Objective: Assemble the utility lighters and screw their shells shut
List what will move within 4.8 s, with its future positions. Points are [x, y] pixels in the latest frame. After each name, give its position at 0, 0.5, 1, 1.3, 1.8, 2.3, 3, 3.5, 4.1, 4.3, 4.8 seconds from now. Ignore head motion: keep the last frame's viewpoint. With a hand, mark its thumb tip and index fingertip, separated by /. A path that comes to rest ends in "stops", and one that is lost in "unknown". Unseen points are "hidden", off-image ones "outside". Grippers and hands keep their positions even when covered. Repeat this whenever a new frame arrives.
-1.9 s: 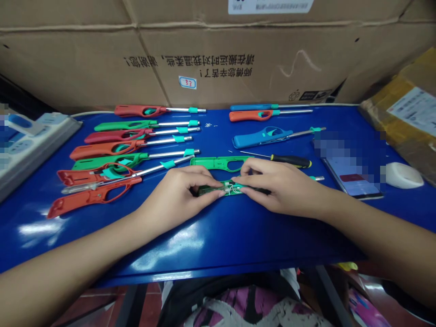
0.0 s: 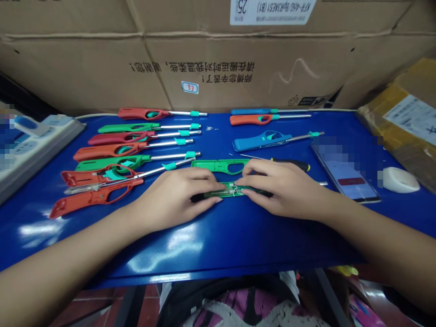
left hand: [220, 198]/[229, 191] [220, 196]/[230, 194] [223, 194]/[229, 189] [224, 193]/[228, 187] [222, 191]/[229, 189] [225, 196]/[227, 184] [219, 187]/[220, 186] [219, 189]/[222, 190] [224, 198]/[235, 189] [222, 196]/[237, 189] [214, 196]/[234, 190]
right hand: [247, 190]/[238, 187] [246, 196]/[245, 194] [246, 197]/[242, 194] [244, 197]/[243, 194] [244, 196]/[243, 191] [243, 195]/[244, 190] [243, 193]/[243, 189] [242, 193]/[241, 186] [264, 177]/[266, 177] [266, 185]/[276, 185] [257, 187]/[261, 188]

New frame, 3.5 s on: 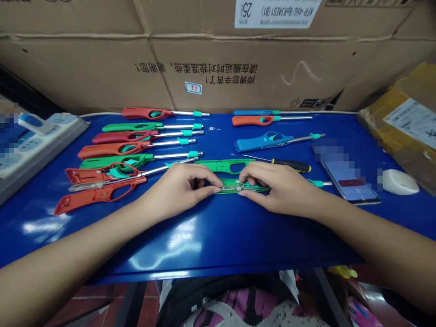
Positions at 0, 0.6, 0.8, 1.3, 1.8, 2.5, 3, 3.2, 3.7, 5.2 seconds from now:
green lighter shell cover: [224, 166] [224, 166] [224, 166] [224, 166] [224, 166] [226, 166] [227, 165] [230, 163] [231, 181] [234, 188]
left hand: [221, 189]/[224, 189] [226, 197]/[237, 188] [224, 195]/[239, 188] [217, 195]/[235, 189] [211, 198]/[240, 190] [205, 172]/[211, 170] [206, 170]/[205, 169] [209, 169]/[209, 161] [215, 193]/[217, 178] [217, 201]/[219, 188]
right hand: [244, 193]/[243, 185] [265, 177]/[268, 177] [268, 185]/[277, 185] [259, 187]/[263, 188] [264, 182]/[260, 183] [263, 170]/[248, 170] [255, 172]/[256, 173] [257, 166]/[259, 166] [253, 174]/[254, 173] [250, 195]/[248, 182]

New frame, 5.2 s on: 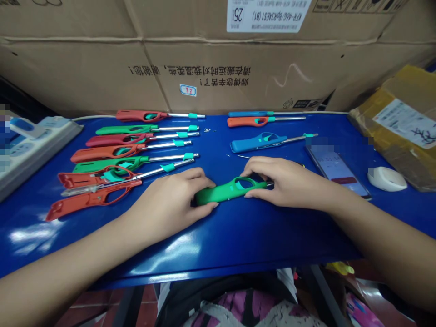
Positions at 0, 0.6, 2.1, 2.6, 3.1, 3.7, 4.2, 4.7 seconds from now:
green utility lighter body with metal nozzle: [234, 193] [234, 193] [233, 189] [232, 188] [231, 185] [232, 183] stops
green lighter shell cover: [230, 189] [230, 189] [229, 184] [228, 183] [226, 181] [228, 179] stops
left hand: [213, 202]/[215, 189] [214, 202]/[216, 190] [211, 195]/[217, 184] [216, 195]/[216, 182] [210, 193]/[214, 180] [212, 187]/[214, 180] [203, 179]/[219, 167] [217, 190]/[226, 175]
right hand: [246, 195]/[244, 182] [250, 194]/[251, 183] [247, 192]/[251, 182] [245, 192]/[255, 182] [244, 187]/[250, 179] [249, 184]/[249, 182] [243, 189]/[238, 174] [244, 185]/[241, 178]

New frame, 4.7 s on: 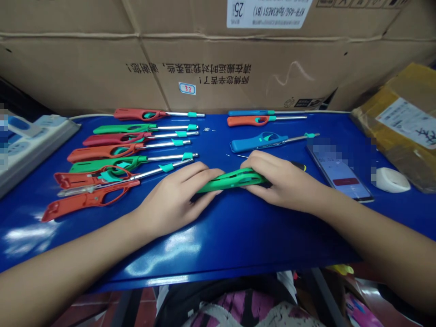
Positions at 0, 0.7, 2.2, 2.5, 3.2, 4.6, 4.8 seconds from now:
green utility lighter body with metal nozzle: [233, 183] [232, 187] [221, 174] [220, 175] [220, 172] [232, 183] [234, 189]
green lighter shell cover: [230, 177] [228, 184] [216, 171] [215, 172] [215, 169] [228, 180] [229, 186]
left hand: [216, 191]/[225, 176] [215, 193]/[227, 181] [208, 175]/[203, 189] [208, 175]/[199, 189] [203, 168]/[195, 181] [218, 194]/[226, 184] [220, 199]/[229, 188]
right hand: [244, 185]/[241, 179] [245, 190]/[232, 181] [259, 173]/[254, 176] [259, 175]/[254, 176] [253, 181]/[246, 164] [245, 187]/[247, 181] [243, 192]/[247, 189]

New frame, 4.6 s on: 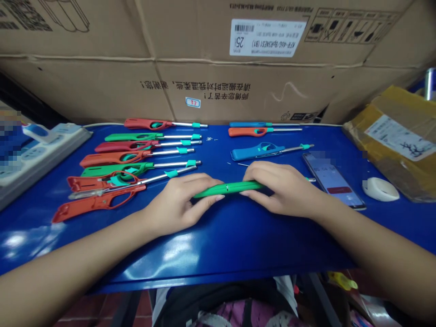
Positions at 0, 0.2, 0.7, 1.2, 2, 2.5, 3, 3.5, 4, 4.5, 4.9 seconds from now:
green utility lighter body with metal nozzle: [233, 189] [235, 194] [234, 190] [235, 192] [234, 189] [235, 188] [236, 188] [237, 189] [237, 191] [233, 196] [236, 199]
green lighter shell cover: [229, 186] [230, 191] [230, 188] [231, 190] [230, 188] [231, 188] [232, 187] [233, 186] [233, 188] [229, 195] [232, 198]
left hand: [220, 199]/[227, 189] [221, 204]/[230, 194] [223, 198]/[229, 187] [225, 201]/[232, 187] [224, 200]/[235, 180] [223, 195]/[227, 180] [222, 196]/[232, 186] [225, 195]/[225, 183] [224, 199]/[231, 189] [229, 203]/[233, 199] [229, 202]/[228, 190]
right hand: [245, 193]/[247, 188] [243, 197]/[247, 195] [244, 195]/[241, 190] [241, 196]/[244, 194] [238, 199]/[238, 182] [240, 193]/[242, 190] [243, 198]/[230, 179] [239, 199]/[245, 193] [239, 197]/[234, 192] [240, 193]/[239, 190] [271, 174]/[273, 174]

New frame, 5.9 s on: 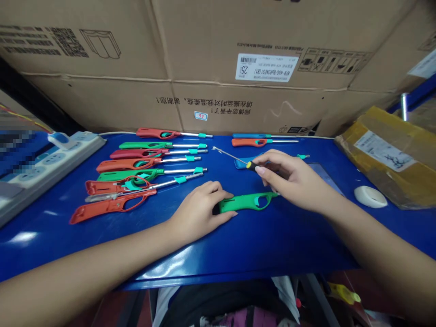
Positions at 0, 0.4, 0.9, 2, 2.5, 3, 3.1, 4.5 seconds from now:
black and yellow screwdriver: [256, 167] [261, 151] [265, 164] [262, 170] [256, 184] [256, 189] [255, 189] [246, 180]
small silver screw: [215, 148] [220, 152] [230, 181] [224, 190] [223, 194] [229, 199] [229, 199] [223, 200]
left hand: [236, 214]/[234, 199] [233, 210]/[233, 195] [236, 211]/[233, 195] [225, 195]/[226, 192] [224, 196]/[222, 196] [230, 202]/[231, 203] [230, 202]/[230, 202] [228, 211]/[232, 196]
right hand: [256, 169]/[252, 168] [266, 148]/[270, 142] [267, 152]/[272, 152] [266, 155]/[272, 159] [260, 177]/[271, 173] [258, 183]/[261, 178] [256, 182]/[260, 179] [245, 159]/[249, 165]

